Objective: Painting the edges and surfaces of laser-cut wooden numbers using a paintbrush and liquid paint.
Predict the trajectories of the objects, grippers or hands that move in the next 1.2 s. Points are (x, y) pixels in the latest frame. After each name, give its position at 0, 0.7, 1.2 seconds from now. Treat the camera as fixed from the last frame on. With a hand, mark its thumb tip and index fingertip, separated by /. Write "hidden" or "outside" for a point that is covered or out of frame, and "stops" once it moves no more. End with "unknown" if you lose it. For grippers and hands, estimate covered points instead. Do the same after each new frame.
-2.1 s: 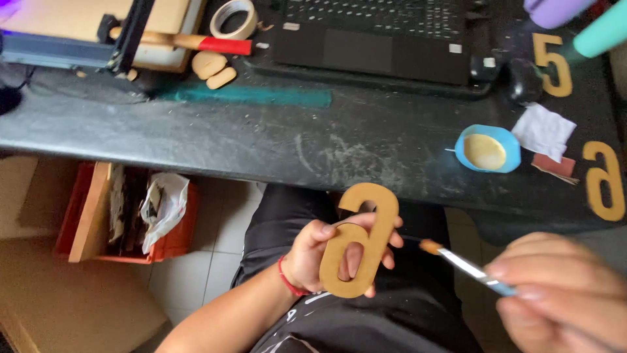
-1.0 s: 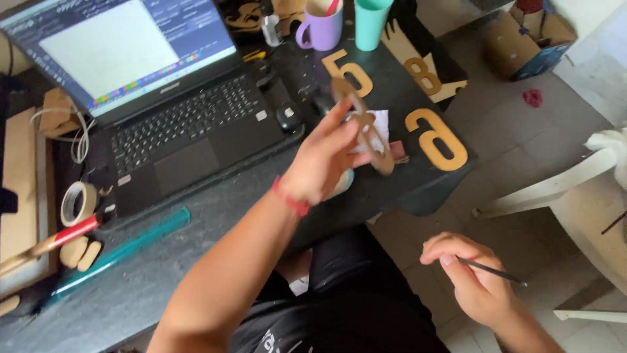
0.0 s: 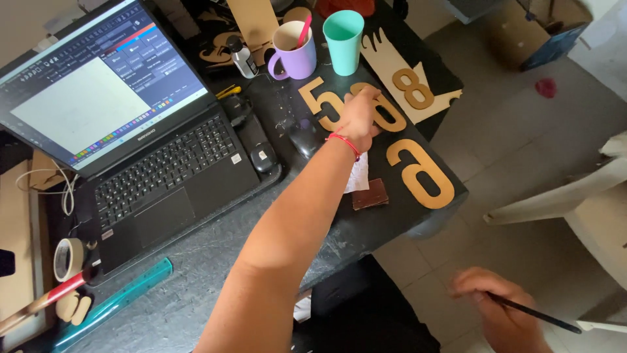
wooden number 5: (321, 102) (321, 102) (333, 91)
paintbrush: (519, 308) (532, 285) (548, 295)
left hand: (374, 91)/(365, 95) (360, 125)/(333, 119) (341, 126)/(339, 123)
right hand: (472, 289)/(457, 296) (559, 345)/(535, 342) outside

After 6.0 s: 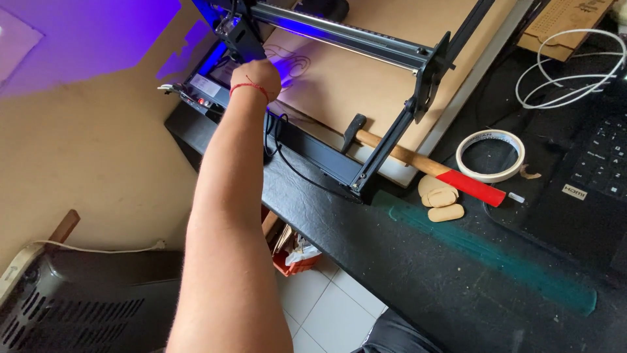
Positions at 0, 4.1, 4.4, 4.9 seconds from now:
left hand: (258, 88)/(267, 86) outside outside outside

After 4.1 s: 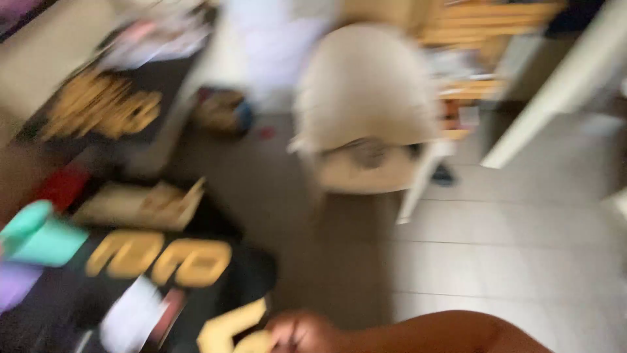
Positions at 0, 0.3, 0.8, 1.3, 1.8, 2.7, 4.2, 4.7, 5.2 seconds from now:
wooden number 5: (235, 331) (179, 331) outside outside outside outside outside outside outside
paintbrush: hidden (239, 304) outside outside outside (89, 329) outside outside outside
left hand: (264, 330)/(264, 301) outside outside outside outside outside outside outside outside
right hand: outside (205, 343)/(199, 340) outside outside outside outside outside outside outside

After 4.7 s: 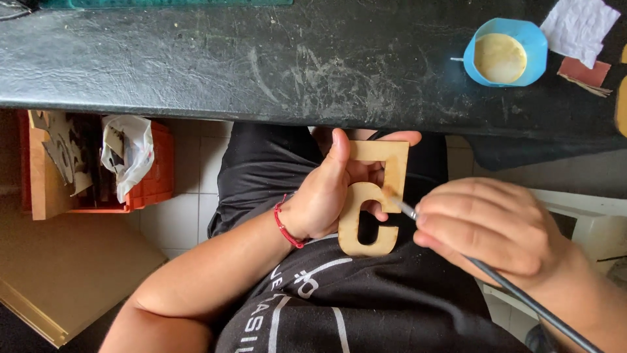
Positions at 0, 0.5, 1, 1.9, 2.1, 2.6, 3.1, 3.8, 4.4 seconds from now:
wooden number 5: (373, 195) (378, 199) (381, 200) (400, 198) (399, 197) (400, 200) (401, 204) (409, 214) (416, 215)
paintbrush: (485, 270) (519, 236) (519, 288) (577, 216) (568, 271) (562, 279) (568, 243) (557, 218) (588, 235)
left hand: (337, 132)/(414, 138) (344, 135)/(420, 141) (349, 137)/(424, 145) (375, 163)/(377, 229) (375, 163)/(375, 222) (381, 165)/(373, 218) (386, 173)/(376, 227) (397, 193)/(382, 232) (415, 215)/(403, 238)
right hand: (411, 237)/(426, 223) (440, 202)/(450, 192) (441, 259)/(450, 243) (504, 175)/(518, 177) (479, 232)/(493, 227) (453, 238)/(462, 234) (475, 204)/(488, 203) (445, 198)/(464, 185) (474, 211)/(489, 200)

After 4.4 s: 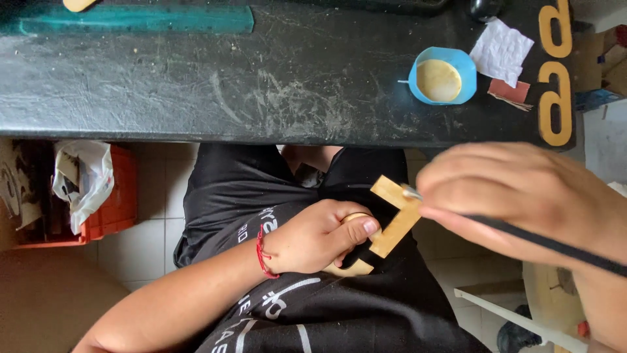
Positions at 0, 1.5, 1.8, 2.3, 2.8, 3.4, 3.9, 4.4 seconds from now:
wooden number 5: (377, 224) (387, 226) (382, 222) (382, 224) (383, 223) (348, 165) (292, 157) (269, 134)
paintbrush: (509, 228) (482, 254) (553, 262) (546, 234) (507, 203) (586, 290) (595, 138) (534, 75)
left hand: (376, 224)/(368, 246) (387, 222)/(364, 245) (381, 218)/(357, 241) (382, 221)/(353, 243) (381, 222)/(351, 242) (394, 184)/(394, 180) (267, 138)/(288, 146) (239, 127)/(271, 153)
right hand: (421, 215)/(432, 204) (438, 209)/(437, 212) (449, 234)/(461, 221) (437, 226)/(454, 211) (416, 187)/(427, 186) (538, 268)/(559, 252) (547, 115)/(537, 109) (495, 71)/(495, 72)

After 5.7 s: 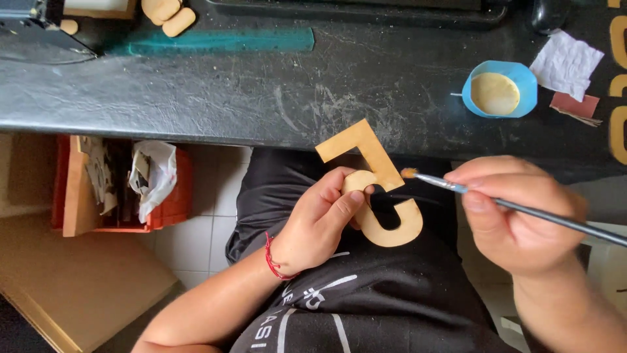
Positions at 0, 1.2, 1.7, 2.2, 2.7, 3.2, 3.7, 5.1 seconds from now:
wooden number 5: (371, 181) (375, 194) (377, 196) (379, 200) (381, 205) (388, 215) stops
paintbrush: (514, 207) (505, 215) (509, 214) (524, 211) (534, 207) (546, 205) (553, 230) (539, 290)
left hand: (360, 192)/(370, 193) (363, 197)/(366, 205) (363, 197)/(369, 206) (366, 200)/(364, 213) (367, 204)/(381, 212) (371, 215)/(376, 223) (371, 217)/(380, 227) (366, 211)/(371, 223)
right hand: (470, 194)/(478, 184) (465, 209)/(468, 202) (452, 204)/(451, 197) (487, 208)/(488, 196) (499, 198)/(500, 184) (526, 195)/(535, 183) (518, 215)/(533, 207) (481, 271)/(484, 258)

